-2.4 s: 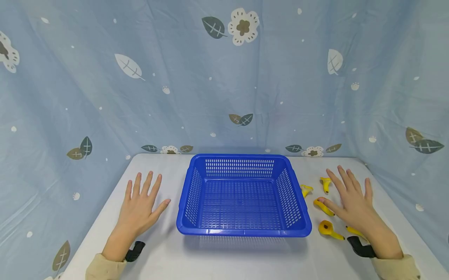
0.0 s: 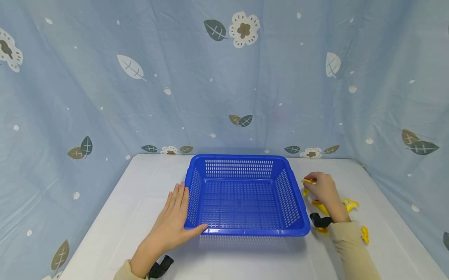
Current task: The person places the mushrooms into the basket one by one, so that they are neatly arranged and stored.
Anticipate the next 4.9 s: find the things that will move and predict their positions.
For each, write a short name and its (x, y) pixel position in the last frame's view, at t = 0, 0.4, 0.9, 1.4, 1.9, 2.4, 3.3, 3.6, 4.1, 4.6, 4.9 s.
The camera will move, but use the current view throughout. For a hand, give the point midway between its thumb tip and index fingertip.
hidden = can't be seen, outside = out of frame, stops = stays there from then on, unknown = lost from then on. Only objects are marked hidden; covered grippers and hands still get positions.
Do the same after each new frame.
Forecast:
yellow chanterelle mushroom: (307, 186) (311, 175) (300, 160) (273, 146) (246, 145) (225, 154) (210, 183) (209, 188) (210, 195) stops
right hand: (305, 183) (310, 172) (300, 155) (273, 140) (245, 140) (223, 151) (206, 180) (208, 188) (209, 194) stops

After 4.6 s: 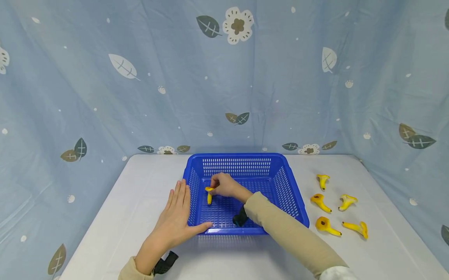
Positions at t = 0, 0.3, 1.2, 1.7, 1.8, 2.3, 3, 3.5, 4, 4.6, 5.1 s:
right hand: (209, 193) (209, 194) (209, 193) (208, 192) (208, 190) (217, 175) (300, 172) (323, 175) (317, 195) (319, 203) (320, 201)

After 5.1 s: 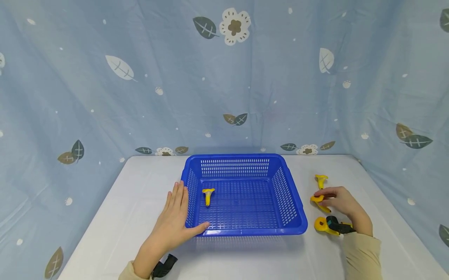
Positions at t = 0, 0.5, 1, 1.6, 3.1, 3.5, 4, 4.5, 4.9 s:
yellow chanterelle mushroom: (320, 203) (321, 198) (320, 190) (305, 167) (229, 166) (226, 177) (225, 189) (226, 196) (225, 196)
right hand: (318, 202) (320, 196) (319, 186) (304, 162) (227, 165) (223, 177) (222, 190) (223, 195) (223, 195)

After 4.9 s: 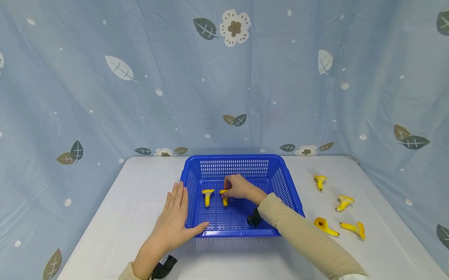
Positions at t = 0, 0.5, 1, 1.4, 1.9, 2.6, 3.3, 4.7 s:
right hand: (222, 195) (220, 195) (219, 195) (219, 196) (224, 180) (255, 164) (321, 182) (321, 226)

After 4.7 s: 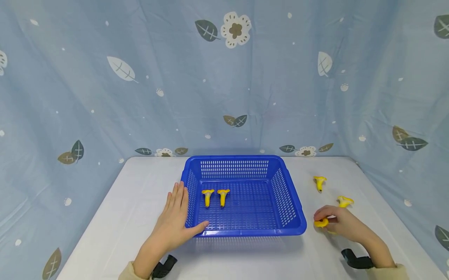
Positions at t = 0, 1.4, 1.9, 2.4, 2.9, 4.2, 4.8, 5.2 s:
yellow chanterelle mushroom: (325, 226) (299, 177) (271, 167) (246, 169) (240, 178) (239, 195) stops
right hand: (320, 226) (294, 176) (266, 165) (241, 167) (239, 178) (235, 196) stops

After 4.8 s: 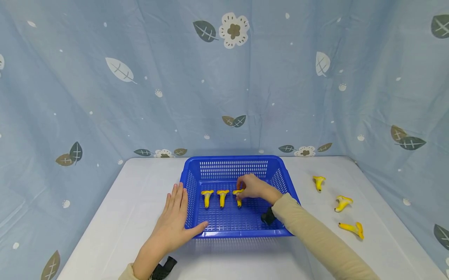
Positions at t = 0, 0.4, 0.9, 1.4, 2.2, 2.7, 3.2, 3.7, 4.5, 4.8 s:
right hand: (235, 196) (235, 197) (236, 191) (240, 176) (277, 164) (319, 161) (324, 167) (322, 174) (319, 184) (319, 186)

